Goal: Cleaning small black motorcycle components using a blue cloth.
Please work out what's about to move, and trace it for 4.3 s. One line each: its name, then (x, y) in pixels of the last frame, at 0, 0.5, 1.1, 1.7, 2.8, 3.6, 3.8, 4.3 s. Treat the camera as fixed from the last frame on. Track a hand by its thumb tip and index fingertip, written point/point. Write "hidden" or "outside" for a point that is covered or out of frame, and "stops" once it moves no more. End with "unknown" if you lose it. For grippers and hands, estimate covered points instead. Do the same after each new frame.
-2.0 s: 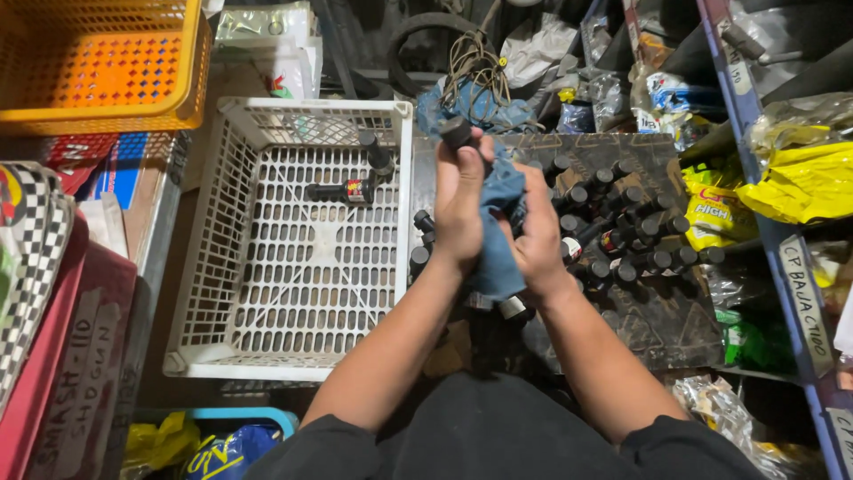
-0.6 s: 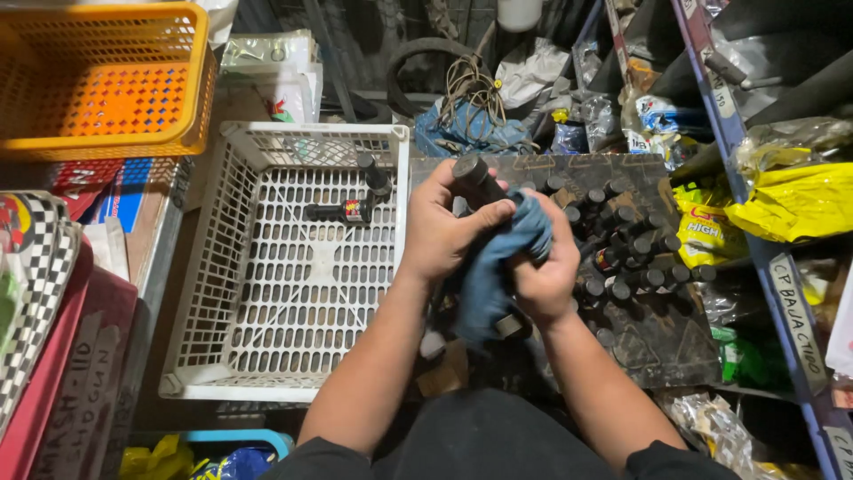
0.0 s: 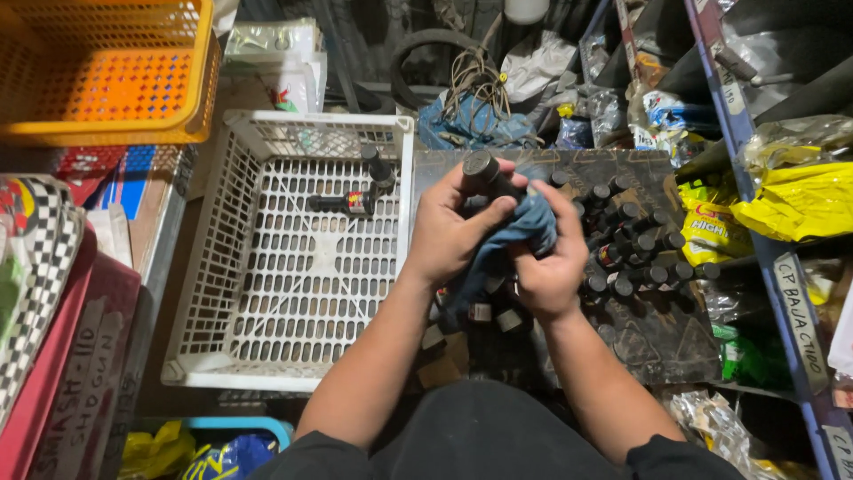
blue cloth: (513, 233) (517, 267) (531, 268) (519, 235) (525, 226) (515, 219) (502, 248) (535, 217)
left hand: (521, 200)/(512, 164) (522, 207)/(511, 168) (529, 202)/(531, 175) (527, 194)/(509, 167) (520, 201)/(502, 179) (518, 195)/(498, 171) (515, 199)/(496, 178) (502, 192)/(488, 156)
right hand: (506, 227)/(540, 187) (506, 229)/(512, 190) (511, 232)/(534, 189) (504, 225)/(536, 188) (504, 227)/(540, 193) (530, 199)/(510, 184) (522, 204)/(500, 207) (552, 199)/(558, 193)

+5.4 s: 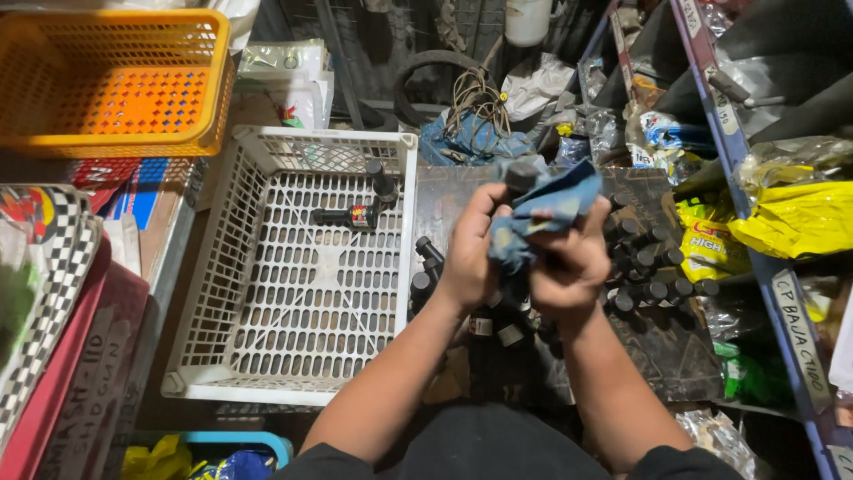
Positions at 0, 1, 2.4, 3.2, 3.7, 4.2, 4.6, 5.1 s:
blue cloth: (544, 207) (576, 213) (540, 240) (538, 220) (524, 242) (495, 228) (525, 268) (524, 267)
small dark bottle with black cap: (513, 213) (531, 207) (514, 193) (513, 179) (508, 179) (484, 171) (518, 198) (517, 175)
left hand: (509, 206)/(528, 196) (535, 218)/(528, 204) (512, 196)/(515, 184) (512, 187)/(517, 173) (511, 186)/(517, 169) (479, 182)/(487, 162) (513, 209)/(516, 191) (516, 187)/(513, 178)
right hand: (529, 242)/(524, 240) (550, 203)/(596, 206) (541, 223)/(556, 182) (529, 237)/(534, 202) (524, 249)/(520, 214) (484, 264)/(489, 211) (531, 222)/(539, 191) (522, 208)/(541, 177)

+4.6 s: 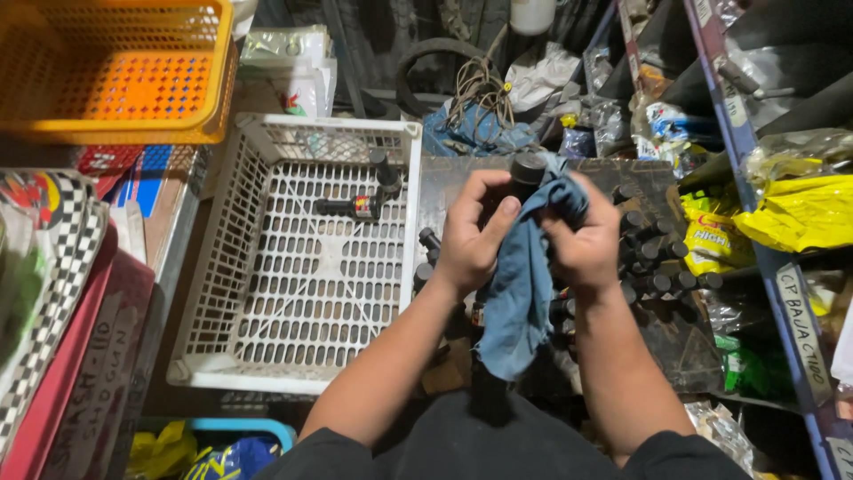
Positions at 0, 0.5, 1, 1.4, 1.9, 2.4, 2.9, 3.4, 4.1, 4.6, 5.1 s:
blue cloth: (526, 260) (526, 259) (548, 252) (524, 245) (511, 245) (551, 222) (535, 223) (545, 212) (503, 236) (511, 213) (589, 178)
small dark bottle with black cap: (521, 189) (521, 165) (520, 178) (519, 184) (514, 174) (529, 189) (512, 179) (517, 189) (519, 194) (515, 177) (543, 212)
left hand: (516, 200)/(519, 183) (520, 178)/(517, 168) (524, 187)/(515, 179) (515, 193)/(511, 184) (510, 184)/(508, 177) (533, 192)/(529, 184) (516, 179)/(517, 172) (516, 195)/(513, 186) (514, 194)/(506, 189) (525, 201)/(509, 182) (554, 213)/(543, 193)
right hand: (534, 214)/(542, 183) (525, 199)/(544, 168) (513, 188)/(527, 165) (506, 205)/(531, 184) (509, 202)/(525, 202) (525, 200)/(523, 189) (518, 205)/(518, 190) (517, 210)/(525, 177) (513, 235)/(524, 216) (519, 239)/(528, 213) (532, 213)/(511, 227)

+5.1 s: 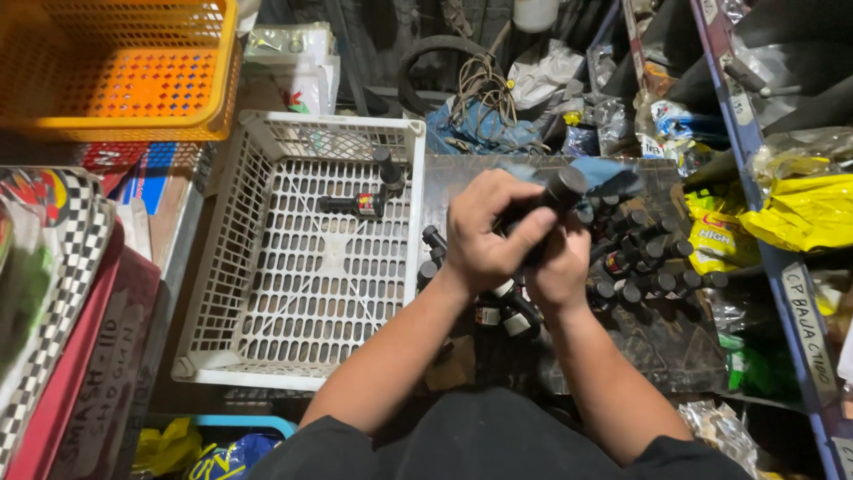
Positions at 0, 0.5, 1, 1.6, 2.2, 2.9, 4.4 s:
blue cloth: (593, 177) (542, 192) (427, 184) (405, 193) (514, 195) (537, 181) (536, 196)
small dark bottle with black cap: (546, 211) (505, 199) (405, 204) (400, 209) (394, 214) stops
left hand: (558, 212)/(547, 192) (524, 206)/(508, 189) (410, 204)/(400, 165) (401, 217)/(395, 184) (486, 219)/(490, 204) (531, 182)/(523, 161) (522, 168)/(513, 155)
right hand: (535, 212)/(514, 226) (515, 205)/(526, 244) (409, 205)/(411, 158) (413, 211)/(399, 177) (516, 212)/(516, 182) (533, 194)/(544, 174) (520, 228)/(523, 210)

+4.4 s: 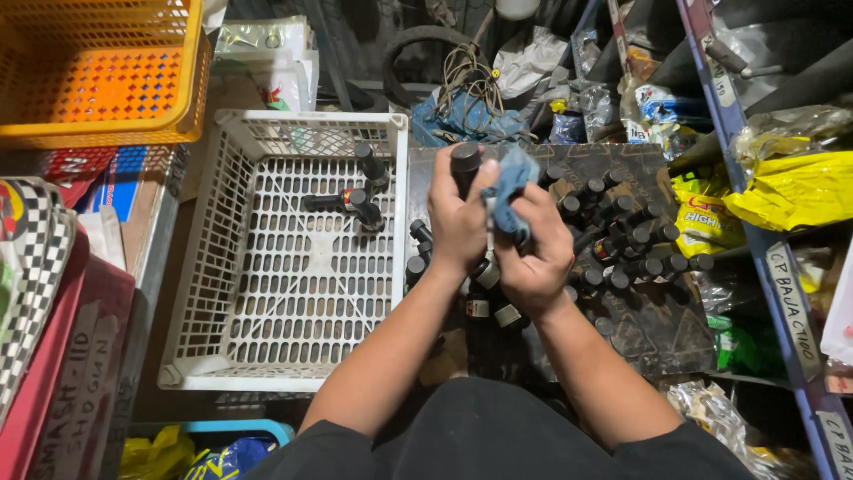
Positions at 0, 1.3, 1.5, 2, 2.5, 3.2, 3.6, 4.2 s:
blue cloth: (509, 189) (530, 192) (513, 214) (526, 215) (523, 196) (518, 202) (550, 195) (554, 218)
small dark bottle with black cap: (468, 177) (494, 186) (477, 169) (479, 169) (483, 172) (487, 169) (483, 178) (512, 176)
left hand: (495, 161)/(487, 148) (523, 181)/(504, 160) (495, 162)/(481, 170) (495, 164)/(494, 170) (483, 165)/(498, 172) (485, 164)/(502, 167) (523, 171)/(491, 174) (537, 196)/(508, 170)
right hand: (495, 222)/(497, 204) (518, 205)/(512, 209) (494, 235)/(504, 234) (496, 230)/(513, 225) (492, 226)/(503, 219) (487, 226)/(498, 207) (489, 229)/(508, 218) (502, 230)/(510, 220)

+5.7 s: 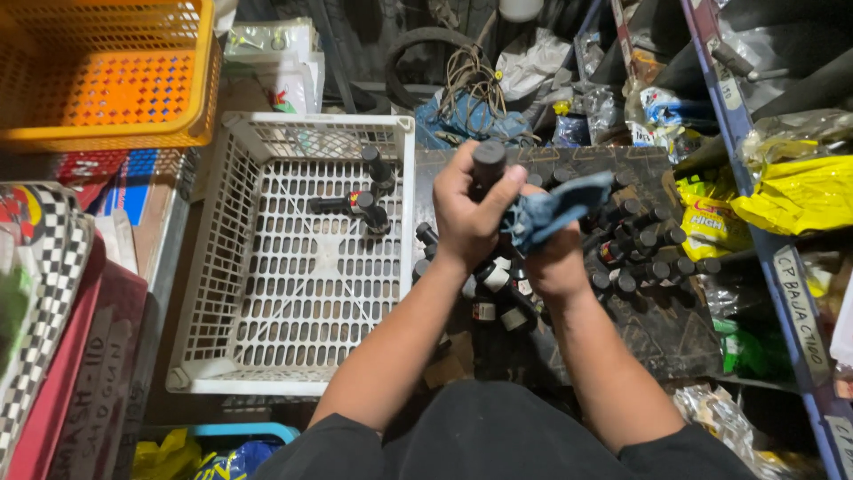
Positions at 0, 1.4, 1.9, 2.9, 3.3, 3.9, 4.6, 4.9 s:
blue cloth: (553, 211) (570, 218) (578, 201) (634, 196) (597, 205) (532, 192) (562, 180) (557, 175)
small dark bottle with black cap: (488, 180) (511, 178) (498, 173) (566, 158) (548, 164) (477, 143) (507, 130) (501, 123)
left hand: (518, 166)/(504, 175) (542, 172)/(520, 174) (536, 167)/(517, 151) (603, 160)/(571, 154) (579, 169)/(548, 151) (494, 145)/(488, 140) (523, 132)/(523, 136) (528, 121)/(526, 121)
right hand: (503, 230)/(497, 202) (527, 210)/(530, 196) (510, 214)/(532, 198) (623, 206)/(609, 191) (584, 215)/(576, 201) (507, 202)/(506, 188) (523, 194)/(522, 177) (499, 197)/(516, 171)

